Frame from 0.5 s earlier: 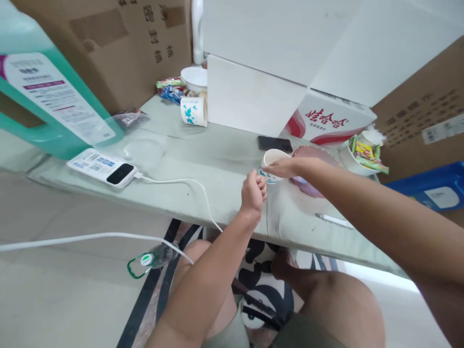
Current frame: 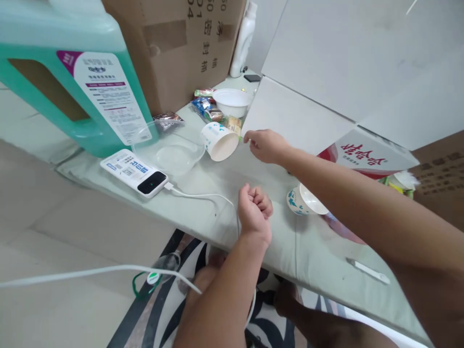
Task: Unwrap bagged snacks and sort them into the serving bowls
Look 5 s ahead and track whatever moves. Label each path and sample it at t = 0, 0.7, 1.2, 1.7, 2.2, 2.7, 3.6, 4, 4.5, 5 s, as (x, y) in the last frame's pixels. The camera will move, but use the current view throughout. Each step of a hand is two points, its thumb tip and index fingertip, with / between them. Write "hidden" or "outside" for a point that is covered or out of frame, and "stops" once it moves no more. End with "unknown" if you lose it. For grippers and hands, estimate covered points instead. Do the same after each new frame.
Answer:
white utility knife: (368, 271) hidden hidden (381, 269) (394, 272) (364, 260) (433, 285) stops
bunch of green-edged wafer packets: (233, 125) (232, 125) (370, 186) (339, 241) (345, 249) (339, 247) (359, 260) (365, 262) (369, 263) (358, 262)
large clear plastic wrap: (233, 125) (232, 125) (371, 181) (342, 235) (348, 244) (341, 242) (359, 257) (366, 260) (385, 274) (360, 261)
left hand: (248, 184)/(252, 205) (243, 178)/(245, 197) (323, 198)/(309, 196) (326, 227)/(318, 208) (329, 252)/(325, 232) (326, 247)/(320, 231) (325, 242)/(323, 243) (324, 240)/(321, 241) (321, 228)/(313, 221) (324, 229)/(315, 228)
right hand: (253, 145)/(244, 142) (242, 140)/(232, 125) (378, 207)/(342, 212) (374, 271)/(375, 253) (385, 283)/(372, 273) (349, 267)/(334, 254) (354, 272)/(351, 249) (370, 274)/(364, 275) (402, 282)/(392, 273) (365, 274)/(355, 271)

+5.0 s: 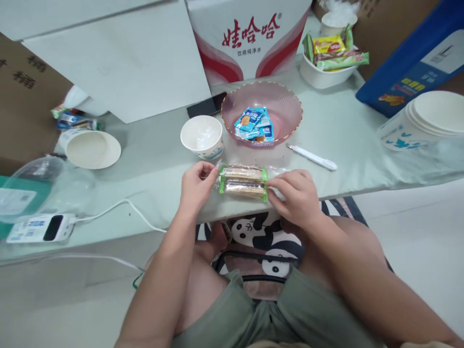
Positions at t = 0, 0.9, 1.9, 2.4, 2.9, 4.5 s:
bunch of green-edged wafer packets: (244, 182) (234, 181) (231, 185) (238, 175) (276, 169) (259, 122)
large clear plastic wrap: (245, 180) (238, 174) (224, 198) (209, 210) (228, 207) (231, 180)
left hand: (218, 168)/(215, 171) (218, 181)/(216, 162) (203, 177)/(193, 184) (200, 170)/(199, 176) (180, 169)/(181, 171) (188, 165)/(183, 169)
right hand: (270, 184)/(265, 185) (266, 199)/(261, 205) (238, 197)/(226, 173) (235, 200)/(237, 162) (273, 179)/(270, 169) unknown

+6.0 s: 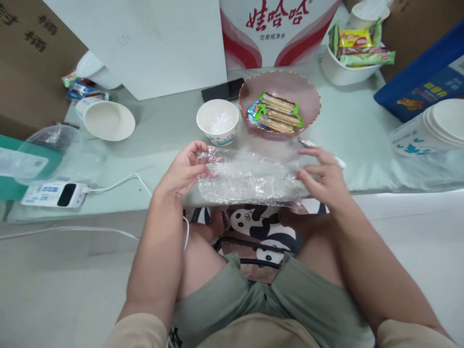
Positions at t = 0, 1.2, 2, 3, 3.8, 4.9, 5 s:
large clear plastic wrap: (250, 177) (265, 157) (260, 184) (254, 170) (247, 182) (248, 161) (240, 163)
left hand: (214, 170)/(206, 152) (255, 175)/(255, 172) (242, 170)/(244, 173) (247, 170)/(240, 165) (232, 167)/(235, 154) (242, 163)/(236, 162) (238, 159)/(233, 158)
right hand: (299, 171)/(297, 178) (276, 163)/(278, 162) (277, 172)/(275, 179) (262, 168)/(264, 165) (257, 188)/(256, 189) (255, 168)/(264, 173) (249, 170)/(258, 175)

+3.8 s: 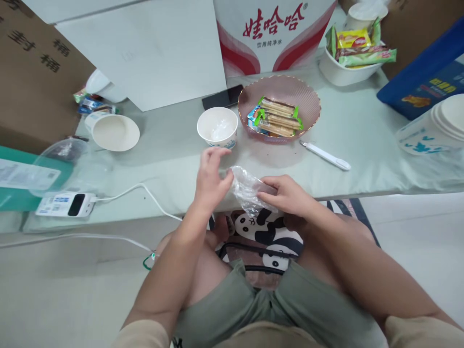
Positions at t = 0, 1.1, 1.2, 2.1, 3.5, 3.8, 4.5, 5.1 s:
large clear plastic wrap: (247, 189) (250, 167) (243, 169) (236, 173) hidden (217, 133) stops
left hand: (233, 174)/(236, 161) (243, 169)/(237, 168) (239, 166)/(234, 164) (236, 170)/(239, 170) (186, 159)/(184, 159) (168, 156)/(164, 155) (146, 152)/(147, 160) (143, 151)/(140, 160)
right hand: (258, 194)/(258, 195) (256, 174)/(265, 179) (250, 176)/(259, 181) (241, 181)/(241, 171) unknown

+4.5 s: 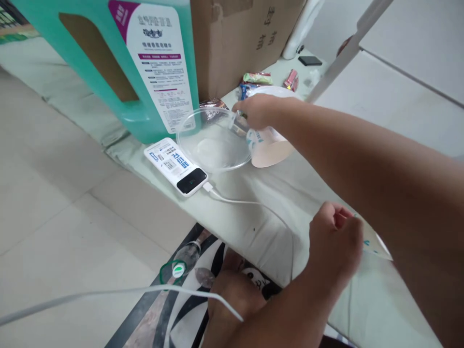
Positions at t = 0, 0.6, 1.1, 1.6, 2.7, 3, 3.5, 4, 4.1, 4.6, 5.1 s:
bunch of small green snack packets: (239, 121) (249, 123) (322, 145) outside outside outside (450, 336) (428, 305) (428, 309) (448, 326) (440, 309)
clear plastic wrap: (239, 121) (249, 123) (323, 142) outside outside outside (462, 341) (439, 308) (439, 313) (459, 331) (456, 316)
left hand: (365, 218)/(353, 222) (358, 212)/(355, 221) (365, 211)/(361, 221) (366, 203)/(365, 210) outside outside outside/(439, 304) outside/(415, 282) outside/(424, 292) (461, 338)/(410, 277) (462, 336)/(430, 297)
right hand: (248, 122)/(235, 114) (260, 121)/(252, 114) unknown

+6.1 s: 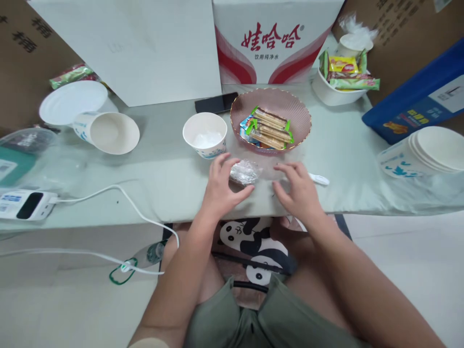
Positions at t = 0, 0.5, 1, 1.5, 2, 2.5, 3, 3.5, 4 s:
bunch of small green snack packets: (243, 174) (251, 181) (244, 175) (252, 181) (253, 183) (256, 178) (253, 178) (257, 180) (262, 172)
clear plastic wrap: (245, 171) (239, 172) (243, 168) (238, 183) (237, 182) (250, 204) (245, 205) (235, 194) (237, 193)
left hand: (249, 184)/(239, 166) (223, 160)/(222, 170) (194, 166)/(193, 171) (225, 179)/(222, 170) (210, 167)/(215, 169) (198, 180)/(209, 188) (242, 175)/(233, 177) (226, 159)/(225, 170) (218, 155)/(223, 168)
right hand: (275, 180)/(272, 167) (257, 187)/(257, 170) (291, 169)/(292, 173) (272, 175)/(270, 167) (272, 182)/(271, 183) (281, 198)/(274, 207) (255, 201)/(242, 180) (254, 197)/(245, 167) (262, 183)/(257, 160)

